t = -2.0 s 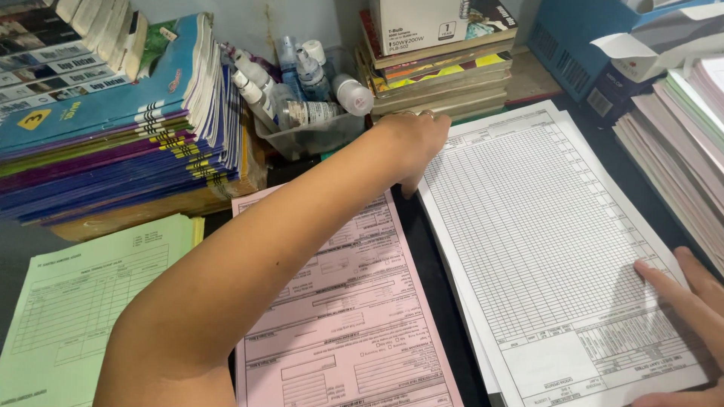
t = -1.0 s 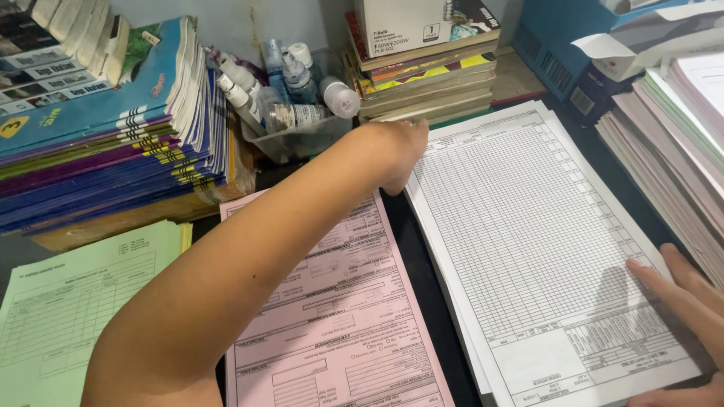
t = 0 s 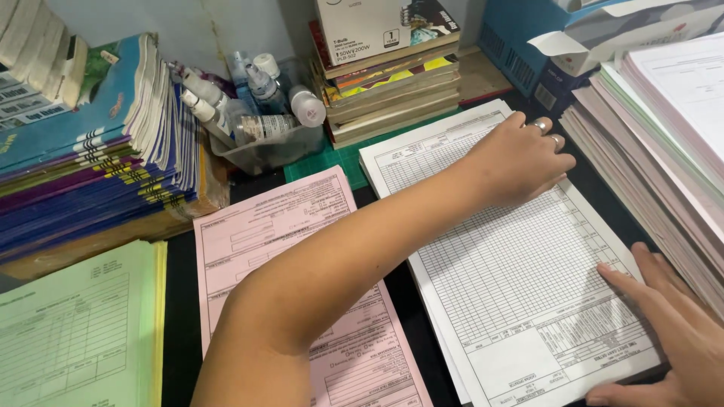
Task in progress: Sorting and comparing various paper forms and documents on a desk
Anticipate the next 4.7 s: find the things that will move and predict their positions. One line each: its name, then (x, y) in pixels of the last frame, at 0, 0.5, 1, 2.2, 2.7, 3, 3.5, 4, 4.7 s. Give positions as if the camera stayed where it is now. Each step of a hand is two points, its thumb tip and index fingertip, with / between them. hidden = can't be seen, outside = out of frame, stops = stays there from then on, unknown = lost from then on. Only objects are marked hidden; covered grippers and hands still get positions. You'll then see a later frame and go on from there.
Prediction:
white grid form sheet: (503, 254) (511, 249) (505, 244) (483, 262) stops
left hand: (564, 179)/(560, 164) (426, 237)/(496, 141) (451, 388)/(569, 282) (368, 231)/(381, 174) (170, 278)/(167, 230) (157, 276)/(154, 267) (169, 289)/(174, 253) (181, 286)/(179, 251) (176, 288)/(177, 257)
right hand: (591, 404)/(609, 266) (615, 395)/(625, 247) (616, 369)/(622, 244) (557, 401)/(536, 249) (360, 321)/(340, 225) (343, 245)/(348, 231) (351, 251)/(348, 232) (347, 249)/(347, 228) (347, 251)/(344, 227)

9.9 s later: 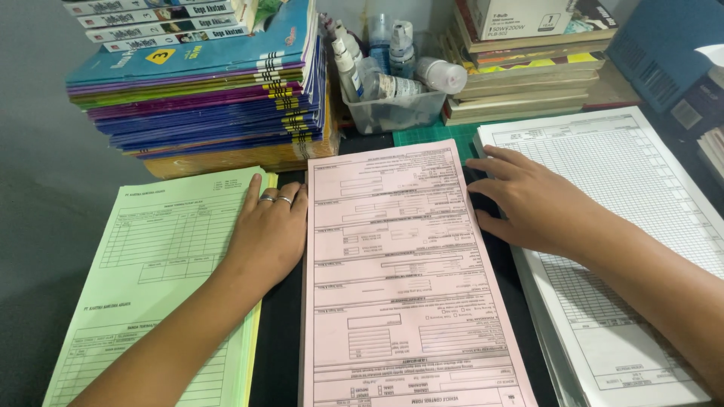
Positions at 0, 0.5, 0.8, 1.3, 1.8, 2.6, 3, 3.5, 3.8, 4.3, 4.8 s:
left hand: (304, 213)/(304, 186) (304, 214)/(304, 186) (304, 213)/(303, 186) (301, 209)/(300, 170) (353, 241)/(317, 171) (352, 242)/(324, 175) (350, 240)/(326, 180) stops
right hand: (469, 219)/(462, 188) (470, 219)/(465, 189) (471, 219)/(466, 190) (486, 196)/(470, 176) (478, 210)/(446, 177) (465, 224)/(445, 194) stops

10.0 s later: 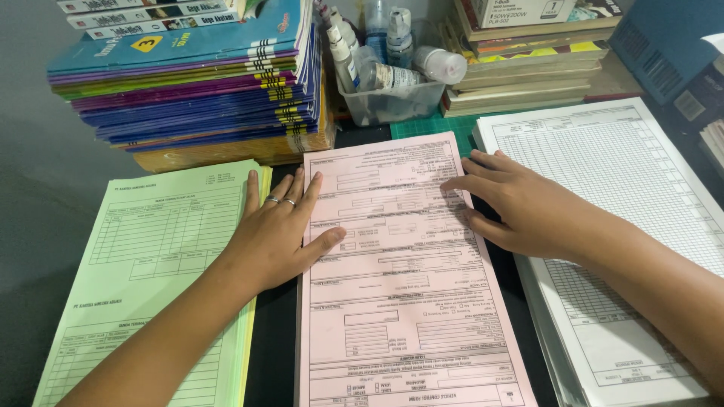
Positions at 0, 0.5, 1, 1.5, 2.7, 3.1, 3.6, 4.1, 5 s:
left hand: (344, 232)/(321, 172) (334, 254)/(323, 190) (347, 381)/(345, 281) (345, 392)/(345, 316) (333, 326)/(288, 219) (343, 344)/(301, 232) (348, 350)/(298, 235) (340, 400)/(319, 307) (332, 386)/(316, 300)
right hand: (463, 220)/(443, 192) (474, 225)/(459, 186) (510, 342)/(473, 258) (510, 399)/(470, 327) (488, 382)/(473, 257) (480, 381)/(465, 260) (483, 382)/(469, 261) (507, 403)/(470, 282) (492, 380)/(475, 286)

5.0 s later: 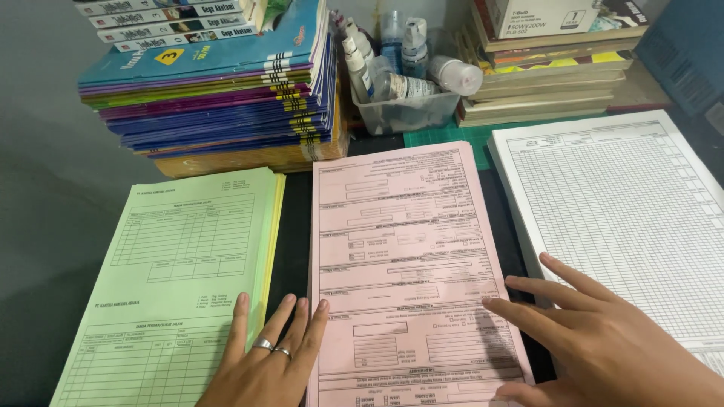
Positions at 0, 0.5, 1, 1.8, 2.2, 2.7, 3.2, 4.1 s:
white four-panel form sheet: hidden hidden outside outside outside outside outside (675, 252)
left hand: (339, 392)/(325, 306) (320, 385)/(306, 254) (425, 303)/(423, 242) (380, 264)/(407, 228) (381, 284)/(409, 244) (427, 288)/(442, 247) (501, 319)/(542, 245) (499, 246)/(553, 145)
right hand: (501, 395)/(486, 299) outside/(543, 312) outside outside outside outside outside/(708, 350) outside

